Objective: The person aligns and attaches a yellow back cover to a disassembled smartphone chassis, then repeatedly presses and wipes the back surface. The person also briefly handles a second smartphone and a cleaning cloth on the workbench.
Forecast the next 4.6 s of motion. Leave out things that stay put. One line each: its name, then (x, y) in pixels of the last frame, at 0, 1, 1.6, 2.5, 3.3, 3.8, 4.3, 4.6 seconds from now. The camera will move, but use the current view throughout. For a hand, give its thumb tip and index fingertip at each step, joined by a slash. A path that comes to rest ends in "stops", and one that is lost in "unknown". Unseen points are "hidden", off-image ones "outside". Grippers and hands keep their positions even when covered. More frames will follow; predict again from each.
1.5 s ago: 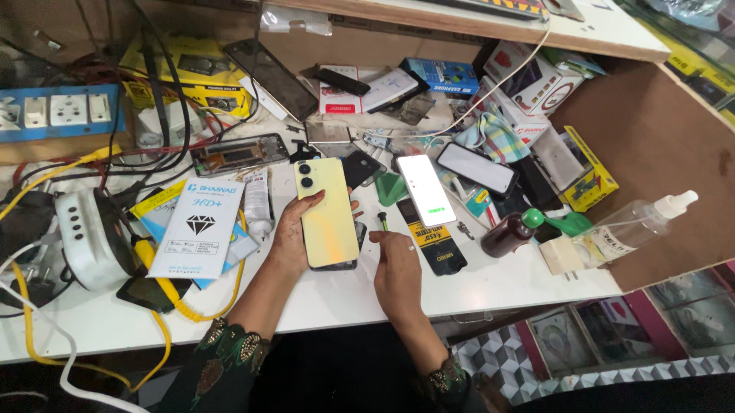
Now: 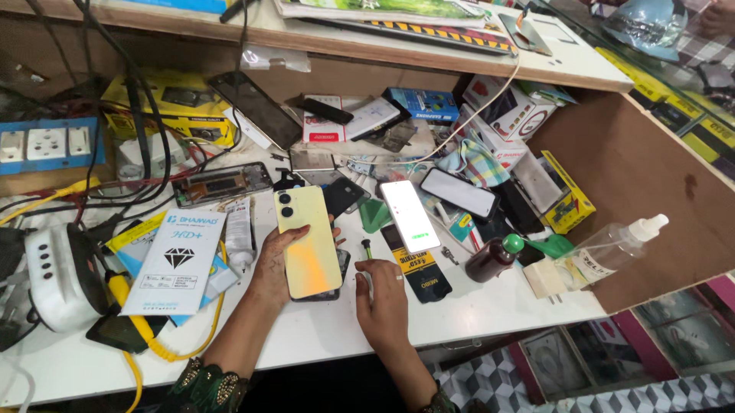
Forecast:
green and black screwdriver: (369, 252) (365, 256) (353, 263) stops
left hand: (307, 228)/(320, 213) (312, 229)/(323, 212) (316, 232)/(322, 212) (318, 233)/(323, 212) (318, 236)/(325, 213) (321, 241)/(325, 215) stops
right hand: (359, 276)/(360, 266) (352, 282)/(353, 272) (349, 285)/(353, 272) (350, 288)/(351, 280) (349, 288)/(351, 279) (353, 288)/(350, 278) stops

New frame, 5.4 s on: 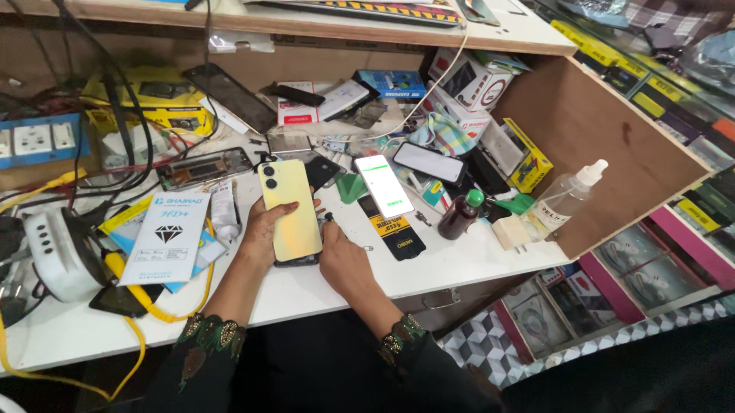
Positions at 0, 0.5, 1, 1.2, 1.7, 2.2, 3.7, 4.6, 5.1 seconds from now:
green and black screwdriver: (330, 219) (327, 218) (323, 214) (328, 221) (328, 235) stops
right hand: (329, 242)/(327, 235) (328, 243)/(326, 232) (324, 241)/(326, 228) (335, 232)/(336, 221) (385, 168)/(381, 153) (384, 169)/(382, 154) (392, 205)/(382, 189) (376, 203)/(370, 189) (310, 172)/(299, 163)

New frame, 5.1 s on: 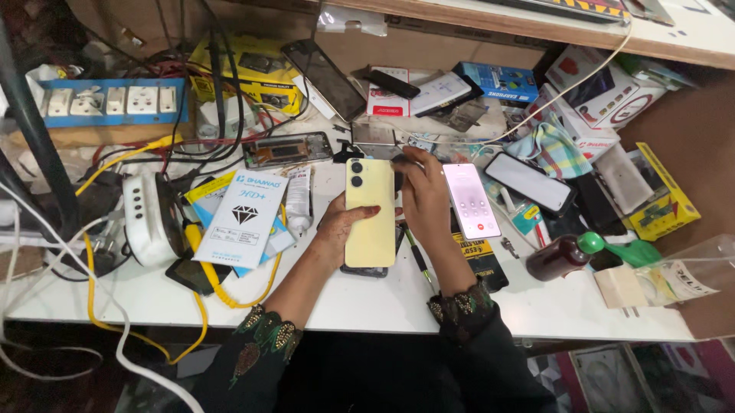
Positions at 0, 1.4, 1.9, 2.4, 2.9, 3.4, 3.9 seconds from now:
right hand: (407, 178)/(397, 166) (399, 195)/(389, 191) (400, 193)/(389, 189) (405, 191)/(395, 185) (401, 180)/(396, 188) (397, 178)/(388, 183) (392, 183)/(384, 190)

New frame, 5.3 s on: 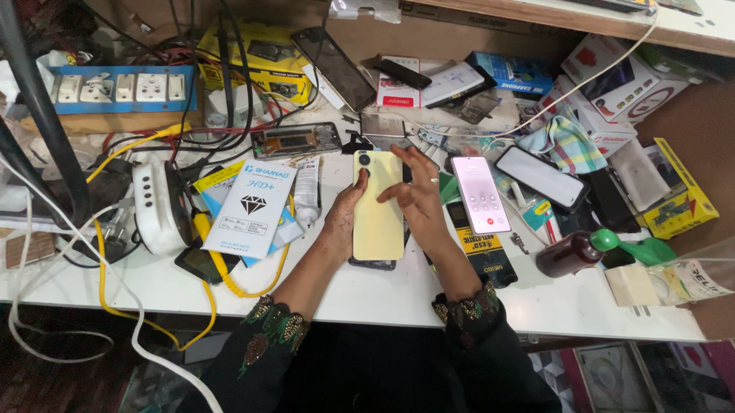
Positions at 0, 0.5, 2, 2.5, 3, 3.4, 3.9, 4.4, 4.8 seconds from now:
right hand: (401, 188)/(381, 197) (405, 186)/(381, 197) (398, 184)/(383, 193) (400, 189)/(380, 197) (400, 187)/(381, 196) (413, 173)/(420, 175) (405, 177)/(410, 180) (398, 179)/(399, 182) (401, 186)/(393, 197)

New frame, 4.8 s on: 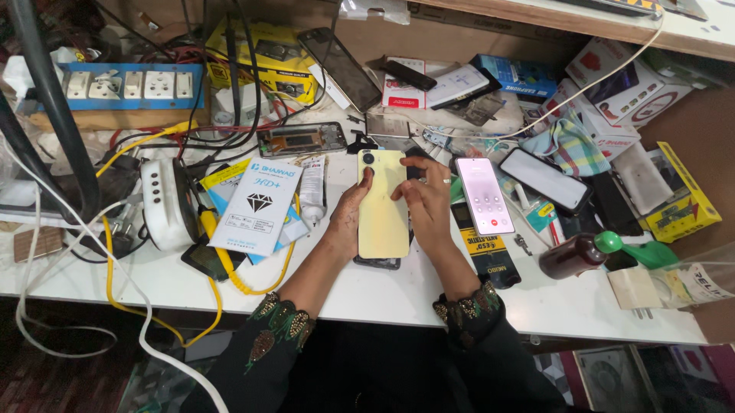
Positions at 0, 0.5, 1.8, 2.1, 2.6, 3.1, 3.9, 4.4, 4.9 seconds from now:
right hand: (405, 187)/(397, 198) (397, 190)/(386, 197) (394, 194)/(396, 194) (386, 213)/(386, 191) (374, 230)/(385, 206) (399, 210)/(410, 209) (398, 206)/(388, 205) (398, 206)/(386, 204) (402, 205)/(408, 201)

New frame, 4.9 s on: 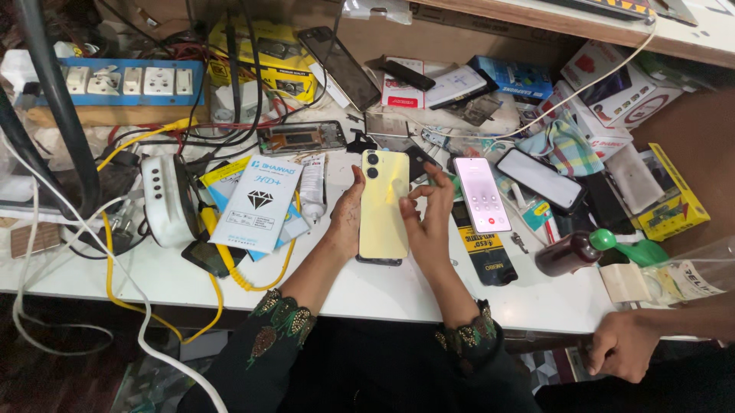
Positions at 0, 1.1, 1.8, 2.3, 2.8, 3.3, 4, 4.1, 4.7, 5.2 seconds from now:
left hand: (352, 167)/(398, 174) (358, 169)/(390, 170) (357, 169)/(389, 170) (352, 167)/(393, 172) (350, 167)/(395, 172) (354, 164)/(398, 172) (341, 165)/(387, 166) (341, 163)/(387, 164) (347, 166)/(393, 172) (364, 164)/(402, 173)
right hand: (403, 201)/(409, 197) (384, 215)/(377, 199) (383, 210)/(375, 196) (391, 206)/(390, 196) (401, 199)/(394, 193) (408, 196)/(416, 194) (367, 226)/(379, 212) (364, 231)/(378, 211) (358, 227)/(380, 208) (423, 196)/(430, 196)

